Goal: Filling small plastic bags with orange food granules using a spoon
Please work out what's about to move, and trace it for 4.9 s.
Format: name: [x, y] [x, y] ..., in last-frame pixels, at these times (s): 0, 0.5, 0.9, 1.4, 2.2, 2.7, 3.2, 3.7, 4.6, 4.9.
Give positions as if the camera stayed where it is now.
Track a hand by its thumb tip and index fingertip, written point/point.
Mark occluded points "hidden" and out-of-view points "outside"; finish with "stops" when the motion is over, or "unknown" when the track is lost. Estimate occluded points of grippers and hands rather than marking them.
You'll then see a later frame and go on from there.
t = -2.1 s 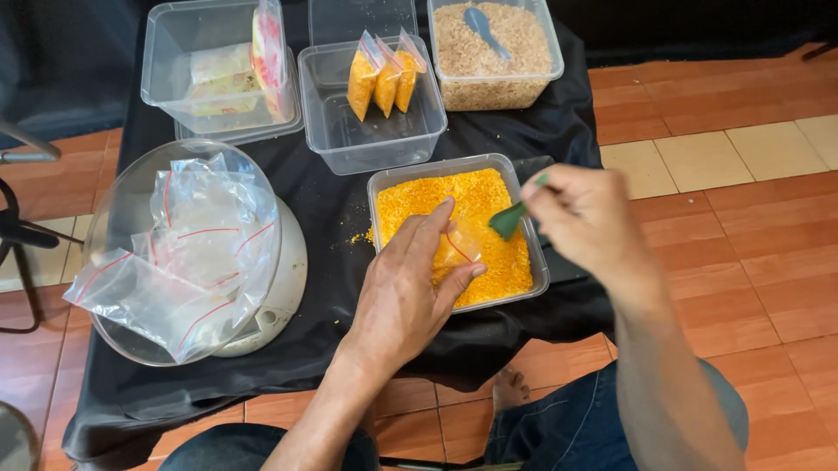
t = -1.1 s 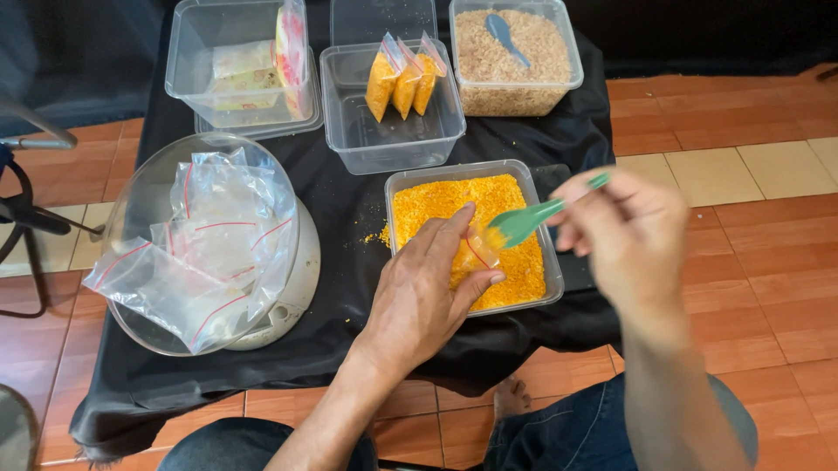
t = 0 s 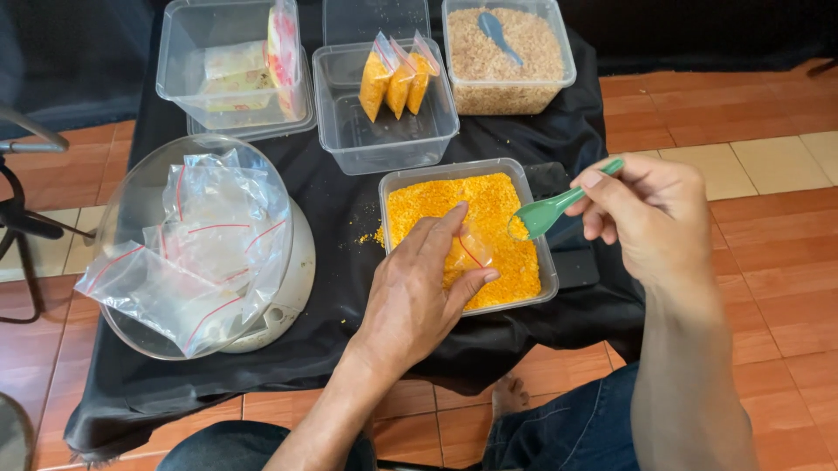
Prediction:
green plastic spoon: [560, 204] [557, 206] [513, 219] [564, 195] [546, 205] [508, 236] [484, 247] [486, 217] [508, 239] [544, 196]
small zip bag with orange granules: [469, 253] [468, 252] [469, 249] [470, 252] [452, 246] [438, 237] [411, 223] [414, 225] [455, 247] [455, 248]
left hand: [491, 271]/[464, 207] [494, 270]/[465, 207] [490, 268]/[461, 205] [492, 268]/[465, 208] [481, 260]/[451, 194] [479, 254]/[436, 186] [448, 241]/[404, 166] [452, 241]/[408, 167] [486, 266]/[455, 200] [485, 268]/[456, 201]
right hand: [587, 173]/[571, 185] [592, 185]/[575, 189] [520, 203]/[515, 226] [591, 164]/[578, 174] [565, 181]/[555, 195] [522, 212]/[518, 230] [501, 236]/[492, 249] [498, 213]/[494, 210] [510, 232]/[508, 230] [558, 188]/[556, 184]

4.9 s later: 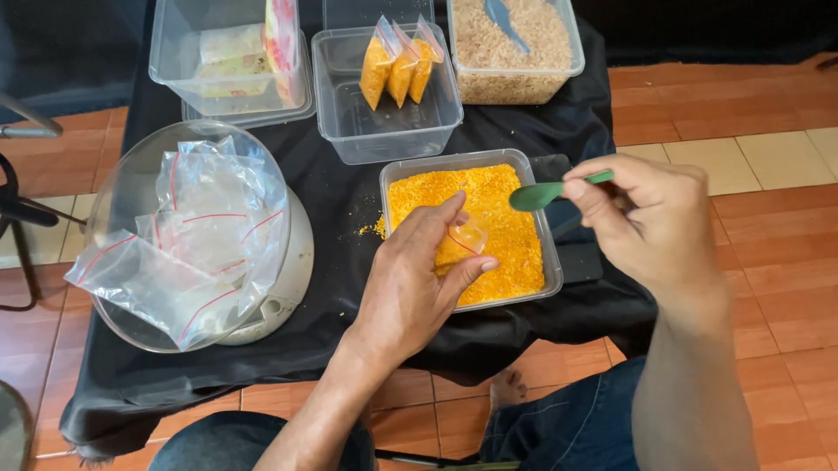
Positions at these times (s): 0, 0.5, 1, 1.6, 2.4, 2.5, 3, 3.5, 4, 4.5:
green plastic spoon: [553, 191] [544, 194] [574, 183] [543, 208] [527, 207] [525, 204] [518, 201] [561, 187] [525, 210] [527, 193]
right hand: [568, 183]/[565, 179] [558, 173]/[552, 186] [601, 157]/[590, 165] [562, 193]/[546, 199] [548, 190]/[540, 194] [545, 191]/[539, 193] [529, 190]/[516, 199] [586, 164]/[573, 167] [555, 202]/[539, 199] [544, 179]/[532, 191]

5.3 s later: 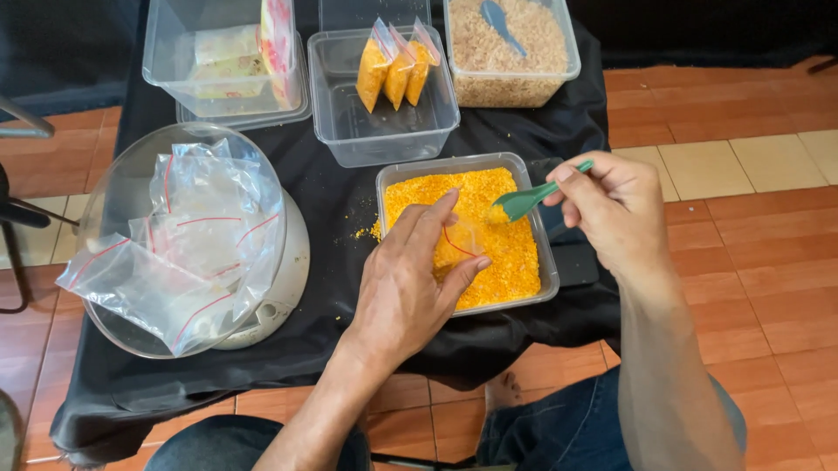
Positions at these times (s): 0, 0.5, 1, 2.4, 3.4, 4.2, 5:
green plastic spoon: [536, 196] [552, 191] [529, 214] [500, 221] [540, 190] [570, 185] [518, 228]
small zip bag with orange granules: [458, 243] [460, 244] [457, 243] [460, 245] [435, 239] [449, 238] [453, 243]
left hand: [482, 259]/[452, 191] [483, 260]/[455, 193] [483, 259]/[453, 191] [483, 259]/[453, 196] [471, 256]/[419, 169] [482, 259]/[443, 183] [495, 264]/[452, 206]
right hand: [559, 167]/[546, 181] [588, 169]/[573, 175] [546, 197]/[532, 205] [523, 212]/[511, 215] [561, 173]/[550, 180] [608, 161]/[590, 167] [520, 206]/[539, 160]

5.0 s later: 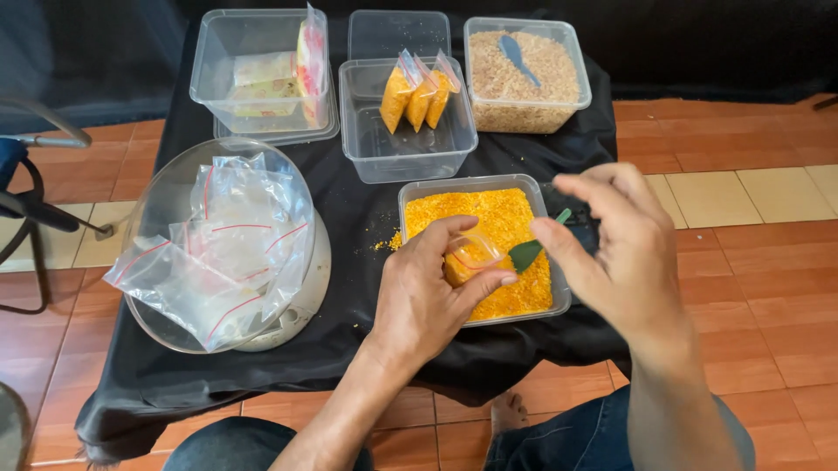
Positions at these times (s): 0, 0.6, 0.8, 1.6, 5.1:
green plastic spoon: [534, 245] [539, 222] stops
small zip bag with orange granules: [471, 258] [488, 273] [489, 280] [493, 288] [384, 100]
left hand: [512, 278]/[471, 223] [487, 251]/[497, 252] [489, 247]/[501, 256] [492, 268]/[494, 275] unknown
right hand: [537, 224]/[555, 183] [519, 230]/[516, 247] [506, 246]/[503, 256] [505, 258]/[500, 278] [656, 188]/[647, 201]

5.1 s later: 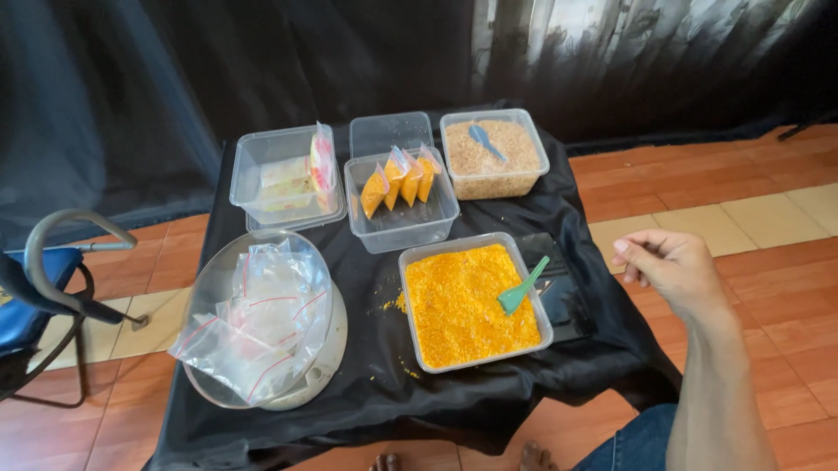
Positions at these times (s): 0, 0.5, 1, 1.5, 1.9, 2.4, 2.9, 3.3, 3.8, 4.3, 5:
small clear zip bag: hidden hidden hidden hidden hidden [257, 311] [250, 323] [418, 334] [475, 311] [463, 315] [464, 331]
right hand: [619, 245]/[614, 259] [628, 233]/[623, 241] [337, 217]/[330, 211] [288, 320]/[277, 292] [296, 302]/[295, 298] [259, 284]/[264, 292] [256, 286]/[264, 298] [421, 318]/[414, 317] [471, 307]/[466, 258] [463, 316]/[453, 289] [448, 320]/[426, 304]

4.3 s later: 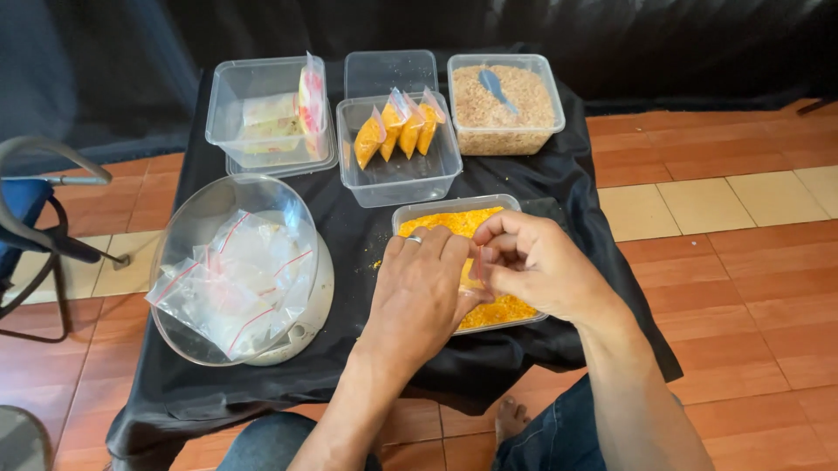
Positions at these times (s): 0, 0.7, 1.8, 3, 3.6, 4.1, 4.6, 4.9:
green plastic spoon: [516, 257] [516, 257] [527, 256] [478, 255] [497, 237] [497, 260] [504, 258] [505, 258]
small clear zip bag: [475, 275] [478, 292] [423, 254] [412, 242] [422, 244] [420, 248] [443, 256] [446, 264]
left hand: [489, 290]/[464, 256] [505, 315]/[477, 266] [452, 259]/[425, 224] [437, 248]/[410, 209] [449, 258]/[420, 217] [449, 258]/[422, 217] [474, 267]/[443, 230] [479, 278]/[446, 236]
right hand: [475, 275]/[466, 247] [460, 279]/[438, 261] [555, 230]/[559, 209] [499, 252]/[470, 257] [498, 240]/[487, 240] [511, 264]/[494, 264] [509, 259]/[501, 252] [511, 253]/[500, 252]

